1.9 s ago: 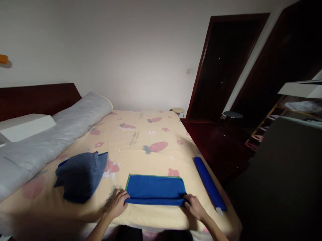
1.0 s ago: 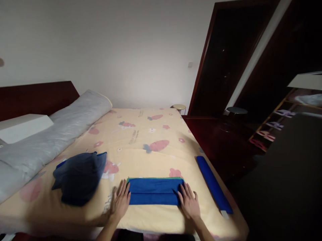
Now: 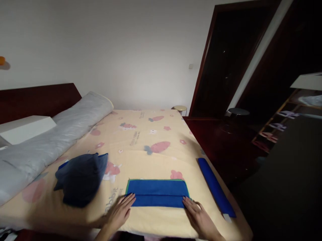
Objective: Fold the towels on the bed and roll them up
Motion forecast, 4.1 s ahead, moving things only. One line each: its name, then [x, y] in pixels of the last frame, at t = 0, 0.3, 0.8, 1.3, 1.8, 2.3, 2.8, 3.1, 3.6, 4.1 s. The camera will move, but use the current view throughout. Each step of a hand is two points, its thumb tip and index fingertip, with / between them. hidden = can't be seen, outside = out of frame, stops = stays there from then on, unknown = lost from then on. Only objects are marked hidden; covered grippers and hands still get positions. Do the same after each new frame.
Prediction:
blue towel with green trim: [157, 193] [157, 191] [157, 187] [156, 187] [157, 187] [155, 191] [153, 193] [154, 195] [152, 189] [165, 191]
left hand: [127, 209]/[137, 198] [123, 203]/[133, 196] [129, 192]/[134, 185] [139, 191]/[141, 180] [138, 196]/[142, 186] [129, 193]/[133, 189] [143, 199]/[147, 186] [135, 201]/[138, 188] [121, 198]/[128, 188] [160, 217]/[161, 209]
right hand: [189, 213]/[181, 201] [189, 206]/[181, 197] [186, 191]/[181, 184] [172, 193]/[171, 182] [173, 198]/[170, 187] [183, 197]/[177, 189] [163, 203]/[156, 188] [173, 200]/[169, 187] [185, 189]/[177, 183] [174, 180]/[172, 176]

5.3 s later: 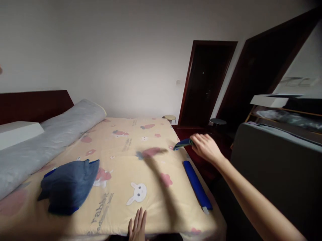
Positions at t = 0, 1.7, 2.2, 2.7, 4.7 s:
blue towel with green trim: [185, 143] [180, 171] stops
gray-blue towel with white lettering: [70, 184] [70, 183] [64, 174] [120, 209] [138, 189]
left hand: [145, 239]/[145, 211] [77, 206]/[82, 200] [60, 173]/[59, 175] [146, 194]/[145, 197] [97, 176]/[95, 178]

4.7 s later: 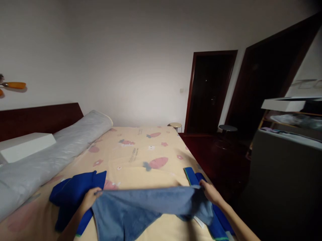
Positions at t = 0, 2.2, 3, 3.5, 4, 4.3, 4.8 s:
gray-blue towel with white lettering: [148, 206] [146, 207] [147, 201] [145, 207] [146, 205] [146, 203] [150, 199]
left hand: [106, 190]/[103, 191] [110, 194]/[111, 187] [142, 201]/[144, 189] [109, 210]/[109, 200] unknown
right hand: [206, 190]/[199, 186] [184, 190]/[184, 186] [150, 198]/[151, 187] [177, 224]/[181, 210] unknown

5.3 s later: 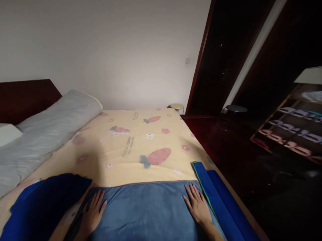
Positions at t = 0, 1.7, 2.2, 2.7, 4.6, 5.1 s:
gray-blue towel with white lettering: [146, 213] [148, 220] [152, 221] [146, 211] [154, 228] [155, 231]
left hand: [103, 203]/[103, 192] [145, 192]/[147, 186] unknown
right hand: [184, 197]/[186, 186] [128, 200]/[126, 193] [145, 199]/[144, 192] [224, 179]/[211, 172] outside outside/[158, 233]

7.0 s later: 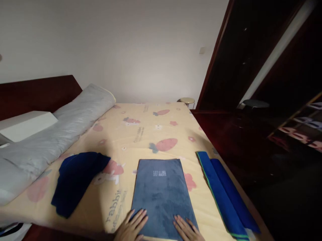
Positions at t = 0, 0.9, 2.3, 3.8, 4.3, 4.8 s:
gray-blue towel with white lettering: [162, 197] [161, 188] [160, 183] [162, 184] [161, 189] [161, 193]
left hand: [142, 235]/[150, 220] [132, 215]/[138, 211] [131, 201]/[133, 201] [134, 214]/[143, 198] [137, 208]/[141, 208] [153, 216]/[160, 205]
right hand: [179, 240]/[172, 224] [193, 221]/[185, 213] [193, 204]/[191, 201] [182, 216]/[174, 202] [189, 211]/[184, 210] [166, 220]/[161, 208]

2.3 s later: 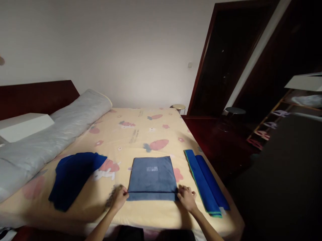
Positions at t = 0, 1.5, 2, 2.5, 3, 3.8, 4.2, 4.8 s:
gray-blue towel with white lettering: [152, 178] [154, 178] [153, 182] [153, 186] [153, 186] [154, 186] [154, 184] [153, 181]
left hand: [126, 195]/[127, 195] [128, 206]/[137, 192] [131, 200]/[135, 201] [145, 206]/[152, 197] [150, 212]/[155, 197] [132, 208]/[136, 191] [142, 206]/[146, 190] [138, 194]/[142, 191]
right hand: [180, 194]/[179, 193] [171, 205]/[164, 193] [176, 199]/[172, 199] [157, 208]/[152, 199] [160, 210]/[156, 196] [178, 199]/[178, 189] [168, 195]/[166, 190] [170, 191]/[167, 188]

